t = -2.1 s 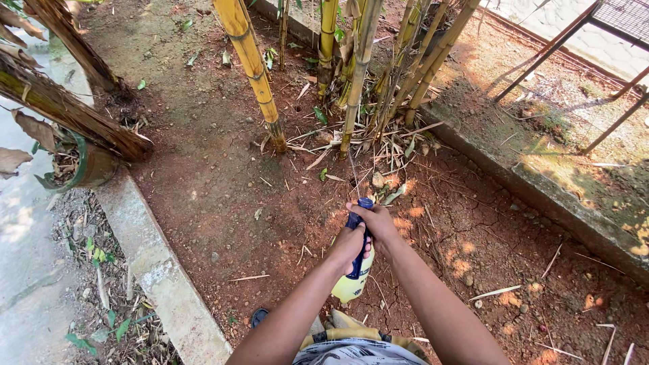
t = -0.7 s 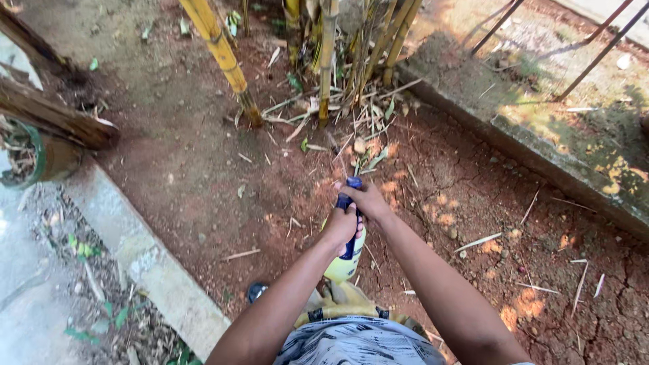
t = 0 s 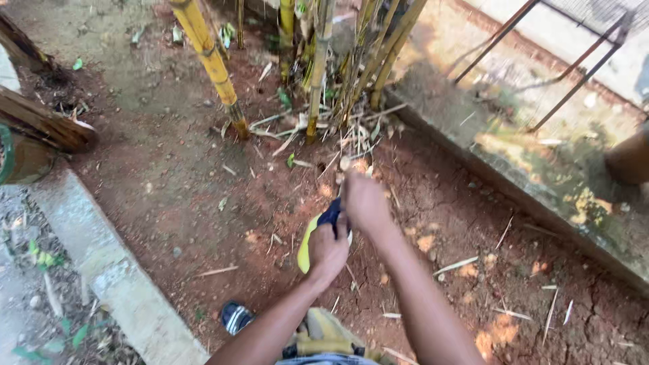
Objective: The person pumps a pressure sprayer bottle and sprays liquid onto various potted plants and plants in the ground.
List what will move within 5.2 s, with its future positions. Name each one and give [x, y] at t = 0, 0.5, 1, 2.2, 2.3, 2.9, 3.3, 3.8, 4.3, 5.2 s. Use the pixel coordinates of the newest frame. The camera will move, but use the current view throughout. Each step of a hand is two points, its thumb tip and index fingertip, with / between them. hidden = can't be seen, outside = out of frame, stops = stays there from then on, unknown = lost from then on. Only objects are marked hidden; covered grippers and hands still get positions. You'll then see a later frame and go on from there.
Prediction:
yellow pressure sprayer bottle with blue pump top: [321, 235] [318, 229] [332, 230] [332, 226] [332, 225] [349, 221] [358, 230] [364, 239] [373, 241] [370, 266]
left hand: [342, 213]/[339, 233] [333, 210]/[343, 236] [344, 212]/[348, 238] [352, 210]/[352, 232] [354, 206]/[352, 228] [369, 202]/[366, 224] [379, 207]/[375, 228] [382, 215]/[386, 241] [392, 218]/[394, 247] [384, 233]/[384, 253]
right hand: [348, 179]/[350, 179] [333, 178]/[347, 181] [348, 184]/[348, 182] [357, 176]/[352, 187] [358, 175]/[353, 186] [375, 171]/[368, 184] [387, 176]/[380, 192] [391, 183]/[383, 199] [402, 185]/[393, 201] [387, 199]/[378, 218]

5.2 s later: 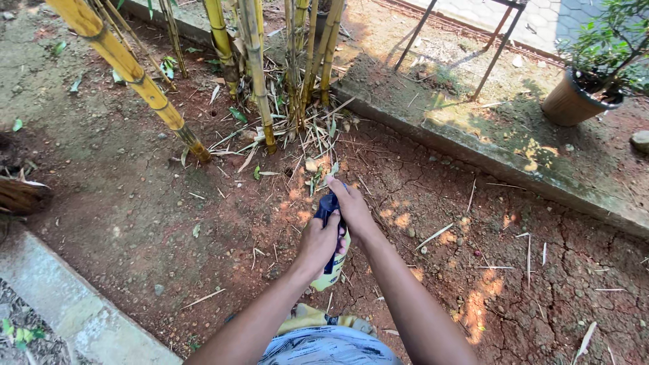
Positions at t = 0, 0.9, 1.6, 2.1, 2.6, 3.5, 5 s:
yellow pressure sprayer bottle with blue pump top: [330, 243] [373, 203] [571, 173] [591, 144] [608, 102] [614, 99] [605, 93]
left hand: [337, 211]/[341, 229] [388, 212]/[382, 231] [621, 175]/[605, 194] [628, 145]/[614, 162] [634, 101]/[616, 121] outside/[627, 109] [630, 69]/[622, 97]
right hand: [331, 178]/[328, 198] [418, 178]/[400, 186] outside/[641, 136] outside/[636, 116] outside/[644, 77] outside [633, 67]/[624, 75]

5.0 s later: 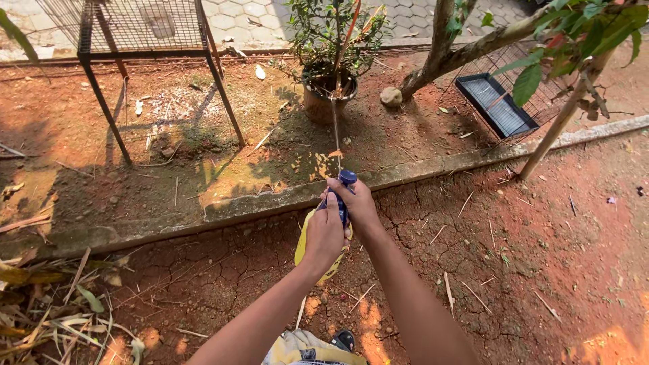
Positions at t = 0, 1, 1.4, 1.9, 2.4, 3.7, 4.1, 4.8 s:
yellow pressure sprayer bottle with blue pump top: [327, 228] [314, 210] [311, 201] [315, 173] [317, 152] [402, 347] outside outside
left hand: [329, 194]/[344, 227] [323, 170]/[334, 200] [321, 170]/[329, 199] [331, 149]/[336, 178] [337, 136]/[340, 163] [418, 357]/outside outside outside
right hand: [331, 181]/[331, 184] [323, 158]/[323, 167] [318, 157]/[320, 163] [322, 124]/[325, 132] [326, 108]/[331, 115] [436, 336]/[444, 337] outside outside

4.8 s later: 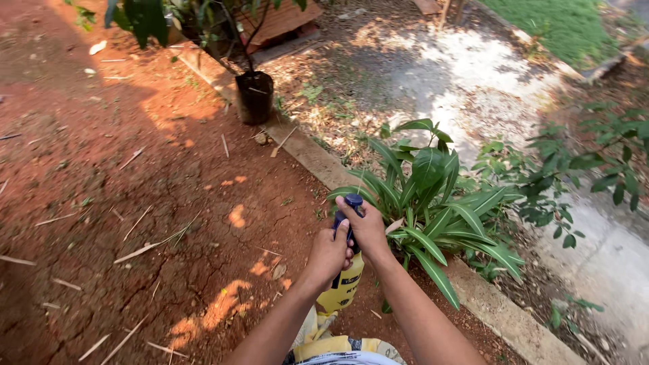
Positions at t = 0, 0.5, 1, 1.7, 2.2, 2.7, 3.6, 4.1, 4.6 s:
yellow pressure sprayer bottle with blue pump top: [341, 259] [329, 218] [330, 193] [352, 160] [364, 160] [404, 185] [580, 311] [641, 304] [643, 292]
left hand: [346, 221]/[349, 245] [341, 182]/[342, 199] [340, 163]/[341, 179] [350, 141]/[361, 153] [362, 143]/[372, 154] [409, 164]/[420, 179] [594, 282]/[600, 306] [623, 269]/[640, 287] [607, 258]/[628, 266]
right hand: [339, 199]/[342, 212] [337, 163]/[339, 182] [341, 142]/[341, 158] [339, 121]/[342, 130] [351, 123]/[355, 130] [403, 146]/[407, 154] [602, 263]/[599, 274] [625, 254]/[615, 263] [610, 245]/[599, 252]

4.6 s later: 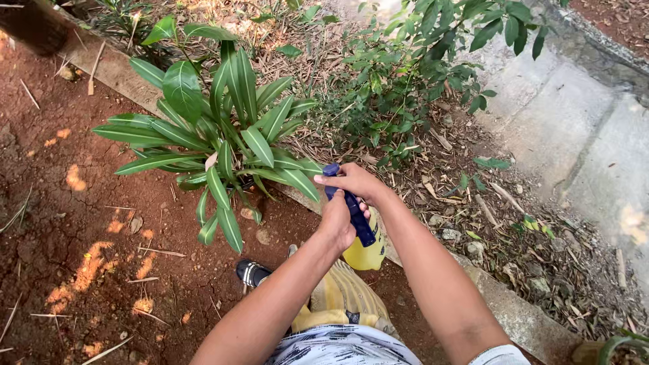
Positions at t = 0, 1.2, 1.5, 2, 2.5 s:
yellow pressure sprayer bottle with blue pump top: [357, 225] [320, 255] [309, 264] [300, 276] [286, 273]
left hand: [339, 188]/[354, 195] [316, 212]/[328, 226] [307, 220]/[318, 237] [308, 245]/[316, 264] [314, 263]/[311, 282]
right hand: [319, 182]/[329, 184] [295, 201]/[307, 210] [284, 211]/[299, 222] [296, 228]/[312, 223] [305, 242]/[326, 245]

